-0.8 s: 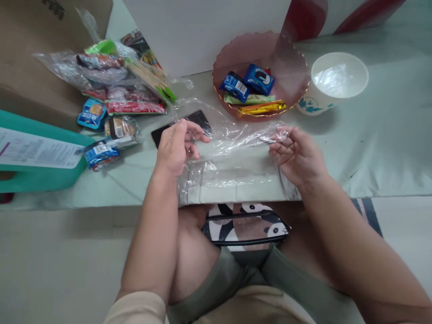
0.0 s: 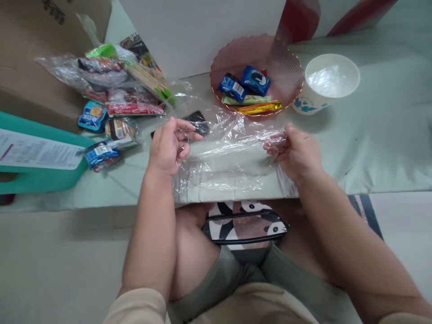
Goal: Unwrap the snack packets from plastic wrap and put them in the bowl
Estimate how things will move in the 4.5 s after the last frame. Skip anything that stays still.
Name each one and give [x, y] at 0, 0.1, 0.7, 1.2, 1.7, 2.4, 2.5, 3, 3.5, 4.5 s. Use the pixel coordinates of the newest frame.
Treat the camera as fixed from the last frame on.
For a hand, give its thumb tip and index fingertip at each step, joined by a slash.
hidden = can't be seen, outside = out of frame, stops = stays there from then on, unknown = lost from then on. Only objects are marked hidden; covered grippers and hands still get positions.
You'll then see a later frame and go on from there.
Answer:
clear plastic wrap sheet: [229, 151] [230, 151] [228, 147] [231, 146] [231, 146] [229, 146] [228, 146] [228, 139] [232, 139] [232, 139]
left hand: [174, 105]/[191, 130] [174, 106]/[192, 130] [175, 107]/[186, 127] [178, 108]/[191, 124] [177, 103]/[190, 124] [161, 99]/[182, 121] [161, 100]/[182, 121] [156, 101]/[178, 123] [174, 103]/[187, 136] [158, 99]/[176, 137]
right hand: [294, 116]/[272, 136] [293, 116]/[272, 136] [288, 126]/[280, 135] [297, 118]/[286, 125] [291, 115]/[285, 125] unknown

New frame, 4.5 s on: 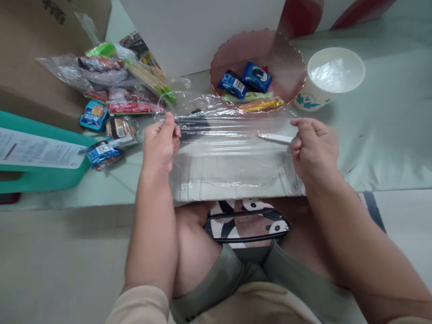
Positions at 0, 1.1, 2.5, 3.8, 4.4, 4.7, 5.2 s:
clear plastic wrap sheet: [233, 137] [235, 135] [208, 135] [213, 132] stops
left hand: [158, 97]/[177, 135] [156, 111]/[169, 131] [131, 111]/[145, 129] [143, 113]/[155, 128] [136, 111]/[151, 128] stops
right hand: [299, 113]/[293, 126] [280, 156]/[297, 117] [270, 156]/[260, 145] [269, 156]/[284, 149] [275, 143]/[274, 146] [282, 138]/[280, 144] [269, 152]/[275, 145]

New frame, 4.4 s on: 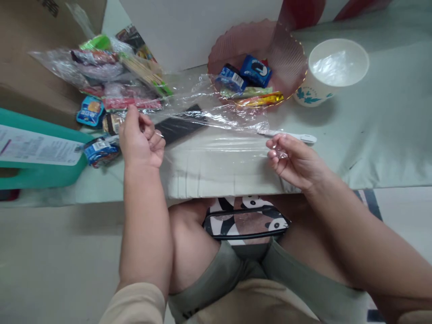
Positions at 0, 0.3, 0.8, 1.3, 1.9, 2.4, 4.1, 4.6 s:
clear plastic wrap sheet: [209, 124] [212, 123] [211, 125] [210, 125] [210, 125] [211, 126] [249, 154] [244, 155]
left hand: [131, 106]/[146, 124] [133, 106]/[147, 123] [132, 106]/[146, 123] [126, 105]/[141, 120] [132, 106]/[147, 122] [133, 99]/[146, 124] [207, 152]/[199, 122] [202, 131]/[194, 129]
right hand: [273, 139]/[273, 142] [281, 134]/[279, 140] [267, 148]/[274, 142] [266, 147]/[272, 141] [263, 149]/[264, 145] [282, 134]/[287, 135] unknown

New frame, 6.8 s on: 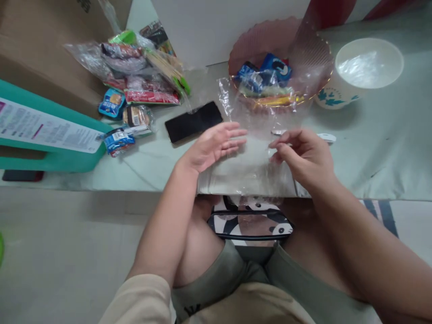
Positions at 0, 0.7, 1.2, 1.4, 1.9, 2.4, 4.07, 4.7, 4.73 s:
clear plastic wrap sheet: [260, 135] [265, 162] [260, 157] [260, 152] [275, 129] [280, 145] [349, 69] hidden hidden
white paper cup with blue pattern: [362, 72] [362, 72] [362, 72] [362, 72] [362, 72] [362, 72] [348, 72] outside outside
left hand: [232, 131]/[236, 126] [239, 144]/[250, 146] [237, 142]/[244, 130] [248, 155]/[244, 104] [267, 139]/[258, 126] [255, 132]/[254, 138] [291, 135]/[289, 136] [296, 123]/[291, 134] [297, 120]/[292, 132]
right hand: [273, 146]/[277, 146] [287, 137]/[291, 136] [271, 145]/[279, 129] [276, 140]/[283, 129] [278, 140]/[283, 139] [302, 130]/[297, 139] [359, 66]/[360, 64] unknown

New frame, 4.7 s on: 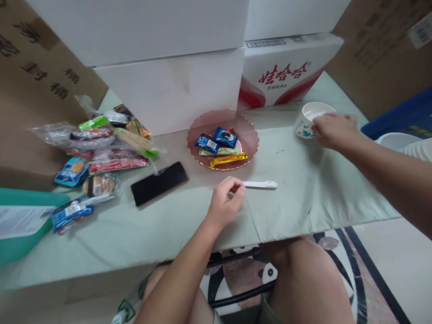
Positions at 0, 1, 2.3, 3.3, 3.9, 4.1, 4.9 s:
white paper cup with blue pattern: [313, 120] hidden hidden hidden hidden hidden [334, 190]
green-edged cracker packet in plastic wrap: [136, 143] [136, 143] [127, 144] [152, 147] [210, 183] [231, 196] [222, 195]
left hand: [244, 186]/[243, 194] [200, 184]/[206, 195] [117, 195]/[117, 205] [122, 189]/[124, 200] [155, 181]/[161, 190] [189, 185]/[211, 191] [230, 198]/[220, 178]

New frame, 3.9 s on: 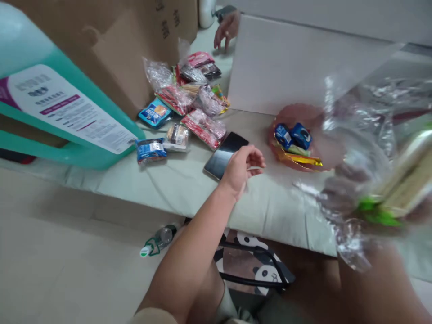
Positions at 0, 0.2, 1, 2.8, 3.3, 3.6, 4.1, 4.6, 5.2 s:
green-edged cracker packet in plastic wrap: [299, 170] [315, 189] [303, 184] [297, 186] [299, 193] [291, 187] [289, 193] [291, 191] [289, 184]
left hand: [252, 145]/[259, 156] [288, 162]/[305, 177] [327, 190]/[307, 169] unknown

